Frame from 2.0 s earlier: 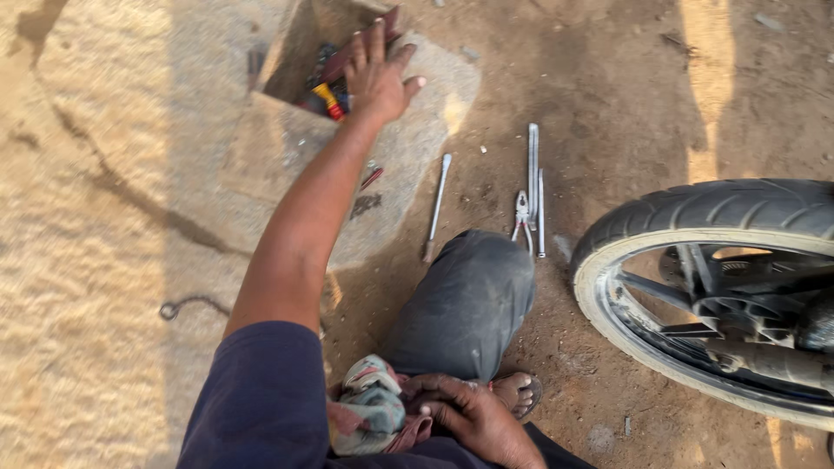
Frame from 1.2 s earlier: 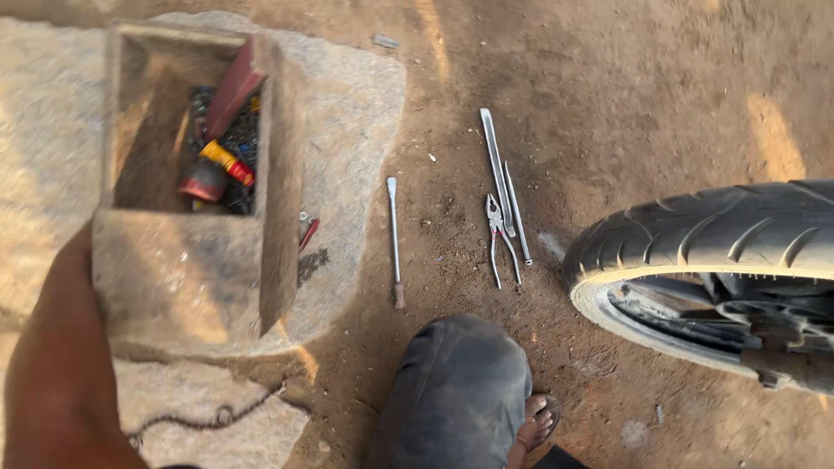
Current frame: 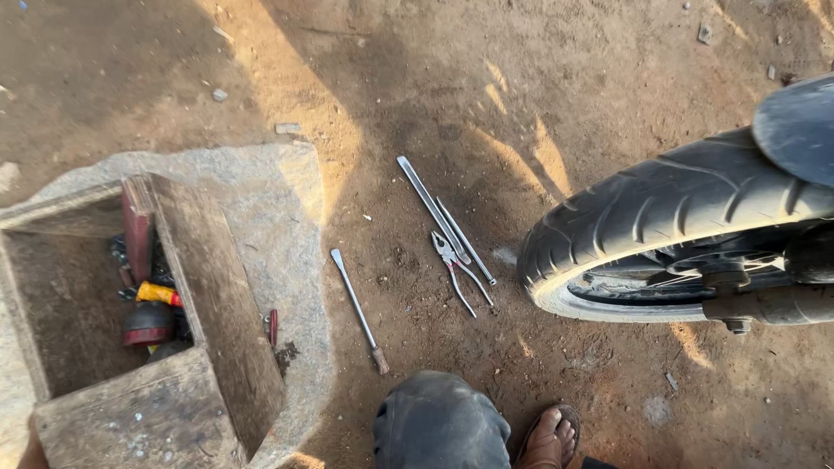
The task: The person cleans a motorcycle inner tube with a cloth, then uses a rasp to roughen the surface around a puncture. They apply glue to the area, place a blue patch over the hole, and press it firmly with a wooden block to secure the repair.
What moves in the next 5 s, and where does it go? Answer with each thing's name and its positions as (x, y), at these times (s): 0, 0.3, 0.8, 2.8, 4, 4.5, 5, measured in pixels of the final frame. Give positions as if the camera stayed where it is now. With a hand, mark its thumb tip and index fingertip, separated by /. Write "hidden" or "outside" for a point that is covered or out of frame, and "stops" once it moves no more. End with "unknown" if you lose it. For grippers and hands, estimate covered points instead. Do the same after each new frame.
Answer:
wooden toolbox: (137, 332) (194, 319) outside stops
pink and grey striped cloth: hidden hidden hidden (337, 446) (337, 446) (337, 446) outside
black rubber inner tube: hidden hidden hidden outside (437, 411) (328, 419) (222, 391)
left hand: (531, 329)/(557, 342) (302, 282)/(291, 280) (104, 362)/(24, 367) outside/(796, 433) (390, 359)/(377, 360) (294, 359)/(281, 361) (156, 340)/(121, 310)
right hand: (559, 376)/(574, 395) (562, 371)/(575, 384) (553, 380)/(559, 377) outside (519, 396)/(497, 376) (410, 403)/(399, 361) outside

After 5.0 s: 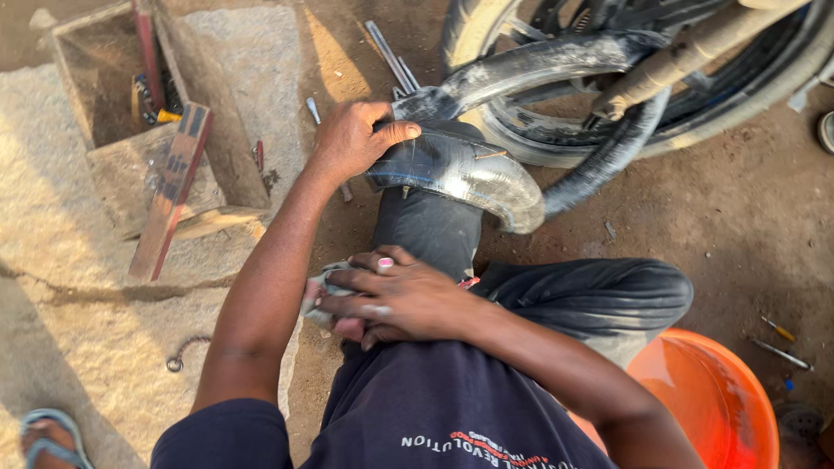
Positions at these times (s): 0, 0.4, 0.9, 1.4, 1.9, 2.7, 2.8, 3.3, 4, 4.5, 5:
pink and grey striped cloth: (334, 300) (466, 269) (404, 164) (457, 204) (440, 151) (428, 135) (419, 143) (420, 144) (395, 134) (381, 123) (403, 166)
black rubber inner tube: (450, 167) (440, 164) (441, 131) (408, 147) (409, 157) (396, 149) (388, 145) (388, 148) (359, 160) (345, 159) (348, 144)
left hand: (433, 127)/(395, 127) (393, 118)/(384, 101) (382, 81)/(369, 80) (376, 80)/(363, 84) (428, 77)/(401, 43) (391, 108)/(371, 70) (386, 109)/(366, 71) (382, 105)/(365, 65) (344, 75)/(336, 33) (330, 66)/(325, 29) (321, 58)/(317, 24)
right hand: (371, 349)/(331, 305) (494, 265)/(501, 241) (415, 207)/(400, 167) (467, 238)/(477, 202) (442, 164)/(430, 105) (412, 138)/(443, 122) (398, 155)/(421, 110) (406, 155)/(412, 110) (398, 165)/(393, 86) (380, 141)/(386, 79) (411, 201)/(413, 129)

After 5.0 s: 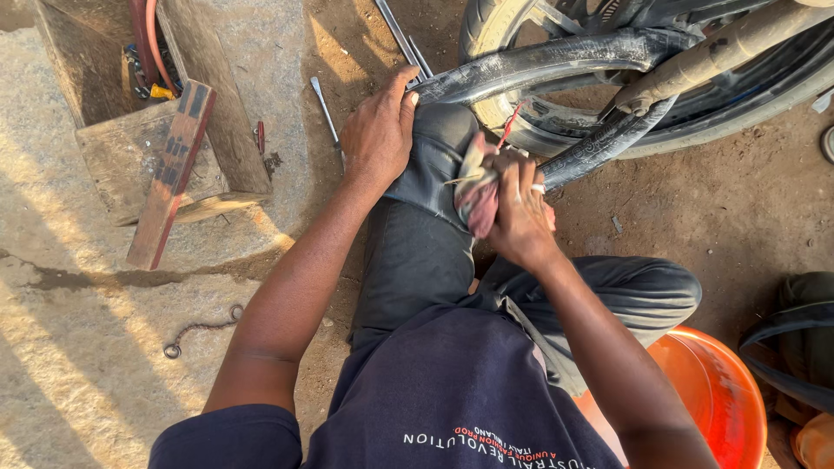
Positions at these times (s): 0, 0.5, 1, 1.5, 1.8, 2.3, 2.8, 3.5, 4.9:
pink and grey striped cloth: (478, 189) (468, 251) (442, 271) (454, 282) (533, 173) (495, 213) (472, 152) (489, 215) (484, 264)
black rubber inner tube: (433, 169) (461, 159) (470, 172) (455, 166) (418, 160) (436, 170) (410, 111) (415, 176) (368, 152)
left hand: (417, 92)/(414, 60) (444, 72)/(433, 56) (449, 83)/(436, 67) (415, 82)/(405, 69) (404, 88)/(397, 81) (390, 92)/(382, 82) (384, 103)/(371, 81) (357, 95)/(347, 79) (481, 323)/(488, 260)
right hand: (481, 219)/(493, 158) (464, 249)/(483, 209) (472, 255)/(458, 207) (499, 272)/(492, 252) (474, 178)/(450, 130) (487, 235)/(467, 211) (415, 215)/(386, 164) (504, 235)/(508, 208) (495, 326)/(494, 275)

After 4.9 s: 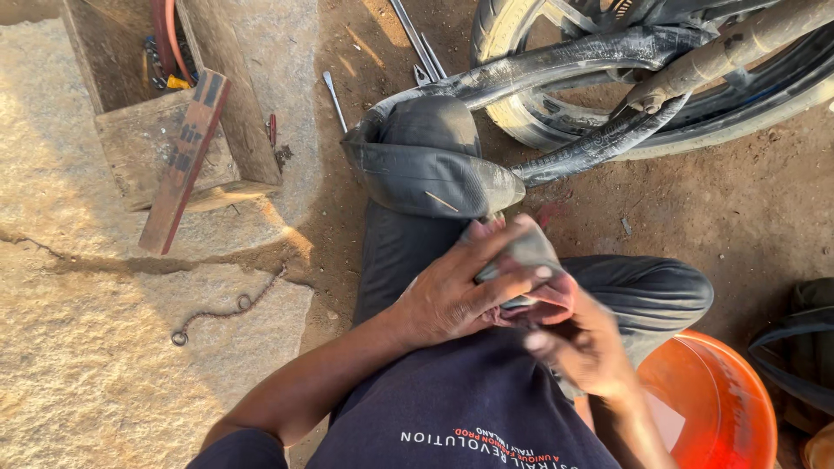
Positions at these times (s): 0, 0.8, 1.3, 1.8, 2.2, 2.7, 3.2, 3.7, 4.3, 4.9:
pink and grey striped cloth: (524, 271) (400, 295) (283, 237) (150, 122) (136, 96) stops
black rubber inner tube: (437, 180) (437, 180) (437, 180) (437, 180) (437, 180) (437, 180) (437, 180) (417, 156) (384, 72) (391, 130)
flat wooden rasp with red edge: (184, 162) (184, 162) (184, 162) (184, 162) (184, 162) (288, 216) (387, 267) (404, 273) stops
left hand: (529, 325)/(540, 268) (391, 313)/(385, 289) (166, 152)/(157, 144) (93, 65)/outside (145, 228)/(65, 177) (59, 185)/outside (312, 70)/(292, 21) (381, 177)/(364, 118) (385, 126)/(345, 77) (387, 180)/(388, 155)
right hand: (535, 329)/(535, 281) (569, 377)/(561, 337) (545, 326)/(547, 287) (532, 316)/(535, 285) (532, 301)/(534, 271) (410, 262)/(402, 206) (395, 304)/(380, 230) (468, 175)/(515, 126) (403, 3)/outside (376, 61)/(384, 30)

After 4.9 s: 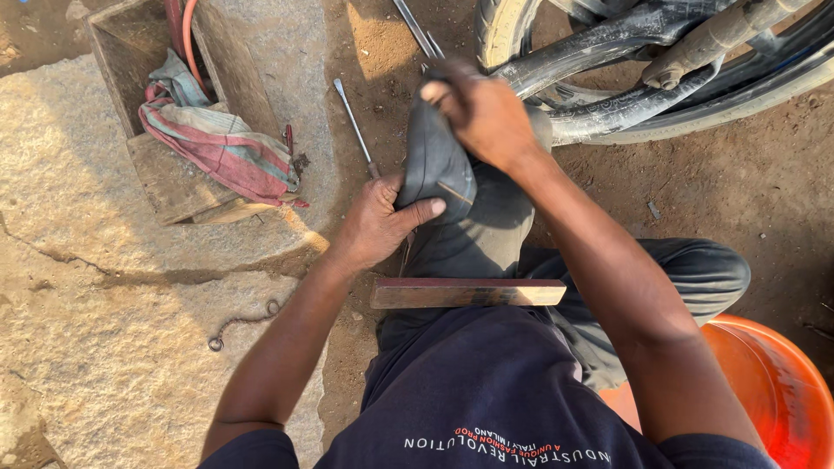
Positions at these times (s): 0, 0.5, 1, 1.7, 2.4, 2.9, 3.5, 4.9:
black rubber inner tube: (439, 156) (451, 128) (419, 110) (424, 85) (405, 129) (397, 133) (413, 152) (424, 132)
flat wooden rasp with red edge: (467, 293) (467, 293) (467, 293) (467, 293) (415, 279) (439, 260) (498, 206) (447, 157)
small thin matchstick: (453, 191) (470, 161) (423, 151) hidden hidden hidden hidden hidden
left hand: (443, 205)/(441, 182) (448, 190)/(455, 172) (411, 180)/(423, 155) (418, 165)/(424, 138) (394, 183)/(404, 157) (387, 174)/(396, 152) (403, 187)/(411, 158) (412, 184)/(420, 178)
right hand: (426, 97)/(431, 67) (456, 169)/(463, 165) (385, 158)/(399, 139) (80, 57)/outside (428, 295)/(430, 253) (454, 290)/(458, 254) (487, 189)/(523, 139) (486, 95)/(483, 104)

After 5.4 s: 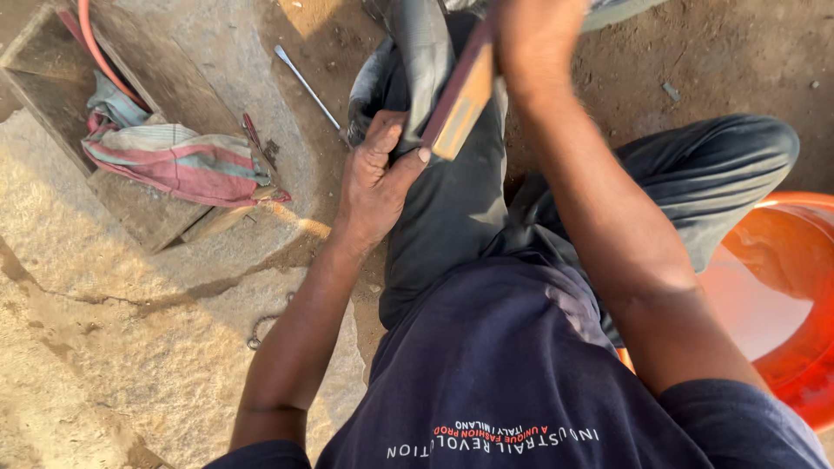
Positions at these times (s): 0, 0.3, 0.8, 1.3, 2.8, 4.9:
flat wooden rasp with red edge: (448, 124) (442, 138) (455, 100) (474, 75) (461, 122) (481, 65)
left hand: (420, 154)/(431, 125) (417, 152)/(428, 127) (421, 155)/(429, 132) (418, 154)/(429, 129) (414, 145)/(418, 121) (419, 141)/(419, 107)

